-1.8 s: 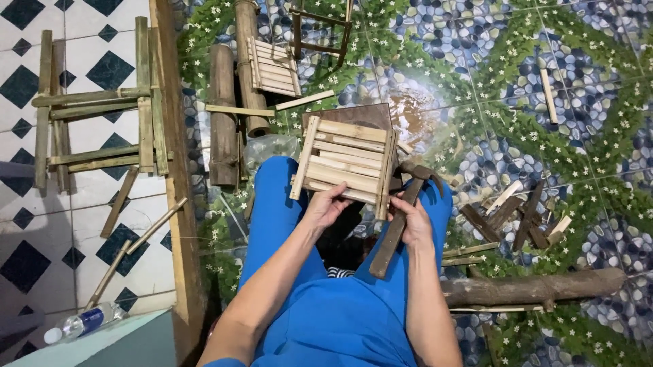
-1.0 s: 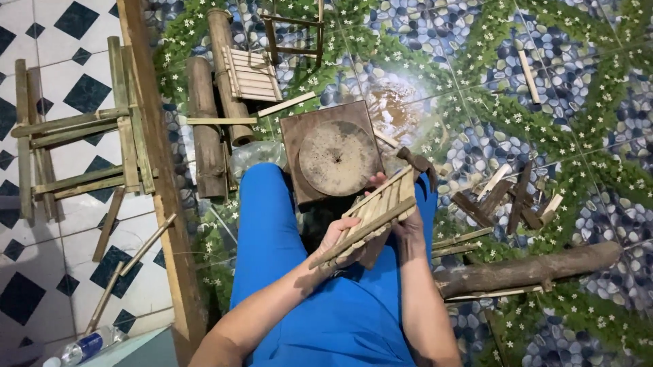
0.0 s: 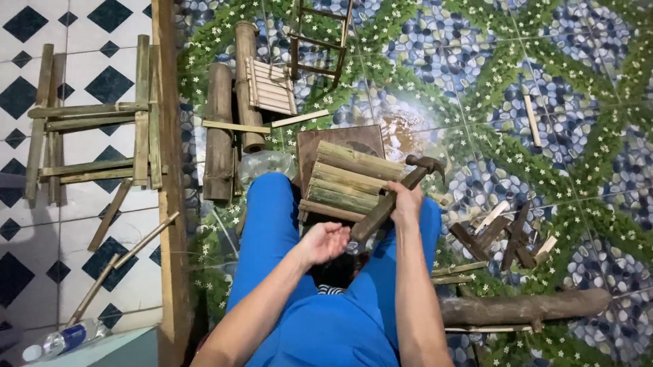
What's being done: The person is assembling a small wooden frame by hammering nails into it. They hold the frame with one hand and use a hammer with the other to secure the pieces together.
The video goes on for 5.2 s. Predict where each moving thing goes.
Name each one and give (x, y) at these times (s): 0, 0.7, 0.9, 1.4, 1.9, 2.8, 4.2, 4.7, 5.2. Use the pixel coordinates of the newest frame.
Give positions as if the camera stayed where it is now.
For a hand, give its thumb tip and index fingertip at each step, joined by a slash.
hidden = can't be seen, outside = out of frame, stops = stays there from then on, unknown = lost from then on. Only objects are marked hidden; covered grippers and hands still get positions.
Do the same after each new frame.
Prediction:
bamboo slat panel with green backing: (350, 183) (350, 187) (346, 185) (335, 175) stops
claw hammer with wooden handle: (393, 200) (408, 229) (406, 226) (405, 227) (396, 233) (390, 227) (390, 212) (388, 219) (392, 202)
left hand: (341, 225)/(347, 231) (312, 191)/(310, 192) (311, 192)/(310, 195) (304, 188)/(300, 191) (312, 193)/(305, 195) stops
right hand: (388, 183)/(402, 174) (396, 217)/(402, 204) (396, 216)/(402, 202) (392, 217)/(398, 202) (382, 219)/(386, 218) (381, 213)/(390, 201) (378, 202)/(386, 190) (378, 200)/(383, 192) (384, 190)/(385, 187)

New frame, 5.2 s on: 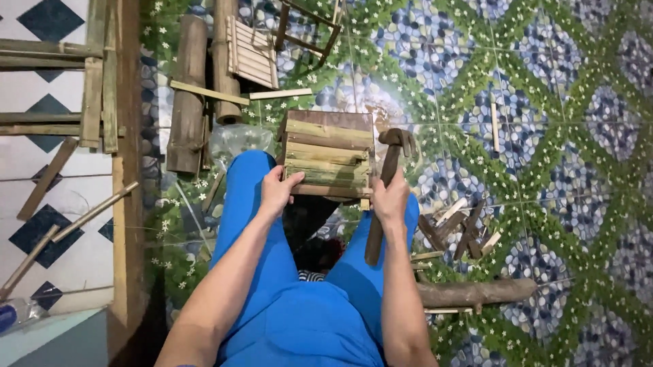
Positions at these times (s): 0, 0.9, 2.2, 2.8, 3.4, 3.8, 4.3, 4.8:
bamboo slat panel with green backing: (328, 159) (326, 157) (333, 156) (335, 161) (336, 158) (335, 161) (333, 160) (310, 142)
claw hammer with wooden handle: (385, 192) (363, 208) (326, 191) (326, 186) (331, 213) (326, 221) (341, 227) (371, 232)
left hand: (301, 176)/(294, 176) (305, 174)/(296, 173) (307, 175)/(300, 170) (306, 178)/(298, 172) (297, 172)/(299, 173) (292, 169)/(293, 169) (296, 168)/(295, 174) (286, 163)/(281, 162)
right hand: (378, 179)/(379, 176) (357, 194)/(365, 186) (306, 181)/(323, 162) (317, 169)/(323, 161) (313, 199)/(324, 193) (306, 210)/(318, 193) (328, 211)/(333, 197) (365, 212)/(366, 214)

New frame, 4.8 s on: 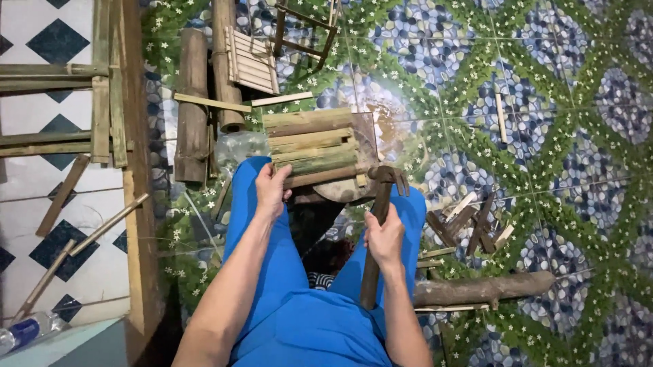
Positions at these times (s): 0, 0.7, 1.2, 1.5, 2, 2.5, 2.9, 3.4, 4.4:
claw hammer with wooden handle: (377, 232) (376, 224) (375, 211) (371, 208) (372, 205) (372, 199) (373, 207) (376, 215) (323, 230)
right hand: (369, 213)/(370, 215) (369, 205)/(372, 202) (363, 194)/(373, 184) (361, 192)/(371, 180) (363, 187)/(368, 186) (365, 181)/(370, 176) (364, 190)/(369, 185) (369, 199)/(376, 193) (306, 224)/(312, 208)

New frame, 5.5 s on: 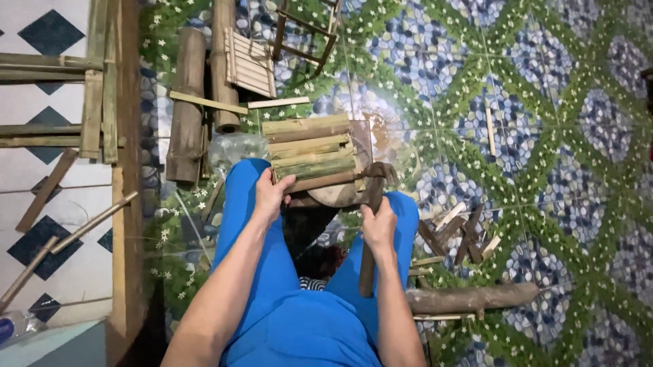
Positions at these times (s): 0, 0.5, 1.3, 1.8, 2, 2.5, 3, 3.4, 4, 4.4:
claw hammer with wooden handle: (371, 226) (370, 225) (369, 211) (371, 194) (367, 194) (373, 214) (368, 229) (316, 234) (356, 229) (370, 237)
left hand: (293, 178)/(284, 173) (294, 178)/(283, 171) (291, 177)/(282, 172) (293, 178)/(283, 172) (293, 178)/(283, 171) (293, 175)/(282, 169) (279, 165)/(278, 168) (258, 156)/(269, 168) (294, 176)/(285, 168) (290, 174)/(277, 161)
right hand: (365, 208)/(368, 207) (361, 207)/(370, 199) (363, 196)/(367, 191) (360, 178)/(368, 174) (357, 178)/(364, 174) (366, 198)/(368, 199) (359, 217)/(361, 214) (297, 231)/(306, 211) (346, 214)/(348, 215) (368, 214)/(370, 214)

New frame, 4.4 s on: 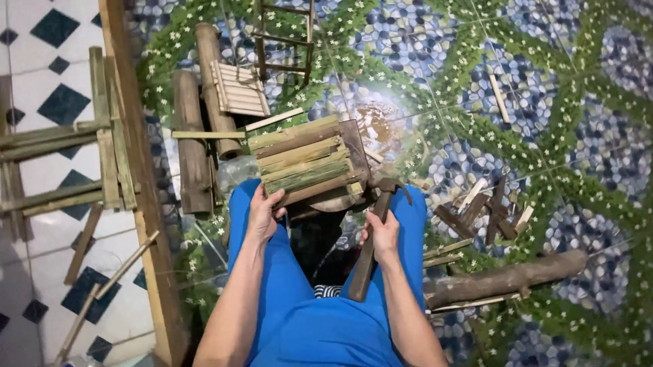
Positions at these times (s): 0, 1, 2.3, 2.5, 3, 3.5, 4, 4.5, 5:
bamboo slat panel with green backing: (303, 161) (282, 165) (280, 162) (279, 165) (280, 163) (283, 163) (282, 163) (290, 183) (287, 183)
claw hammer with wooden handle: (373, 234) (371, 231) (358, 218) (358, 221) (353, 209) (351, 191) (359, 210) (365, 228) (355, 224)
left hand: (284, 188)/(271, 177) (262, 186)/(253, 185) (264, 186)/(257, 183) (263, 187)/(255, 184) (265, 188)/(255, 183) (268, 189)/(258, 182) (259, 191)/(252, 185) (261, 201)/(257, 196) (263, 201)/(259, 192)
right hand: (367, 213)/(369, 212) (365, 210)/(364, 219) (348, 204)/(356, 188) (346, 205)/(353, 191) (342, 192)/(345, 189) (342, 176)/(343, 172) (352, 194)/(355, 197) (359, 211)/(356, 213) (341, 211)/(346, 200)

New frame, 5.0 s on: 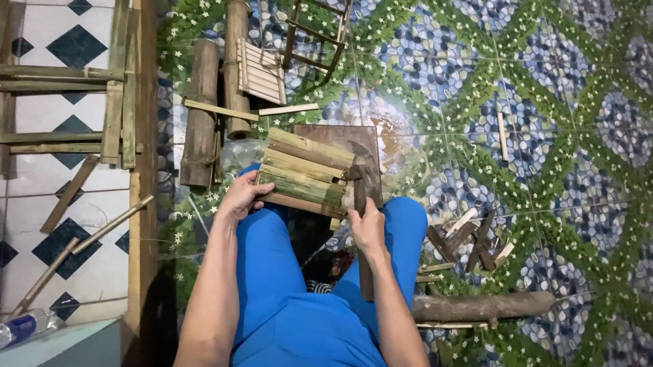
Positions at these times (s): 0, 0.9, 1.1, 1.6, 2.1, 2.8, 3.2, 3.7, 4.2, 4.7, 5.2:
bamboo slat panel with green backing: (304, 173) (305, 175) (306, 173) (315, 168) (329, 165) stops
claw hammer with wooden handle: (363, 226) (373, 222) (377, 241) stops
left hand: (277, 186)/(273, 176) (274, 183)/(271, 177) (276, 181)/(272, 177) (277, 179)/(272, 173) (305, 180)/(300, 176) (290, 178)/(289, 178) (291, 178)/(285, 175) (292, 179)/(290, 178) stops
right hand: (353, 211)/(358, 202) (366, 201)/(367, 209) (375, 215)/(380, 218) (380, 211)/(384, 214) stops

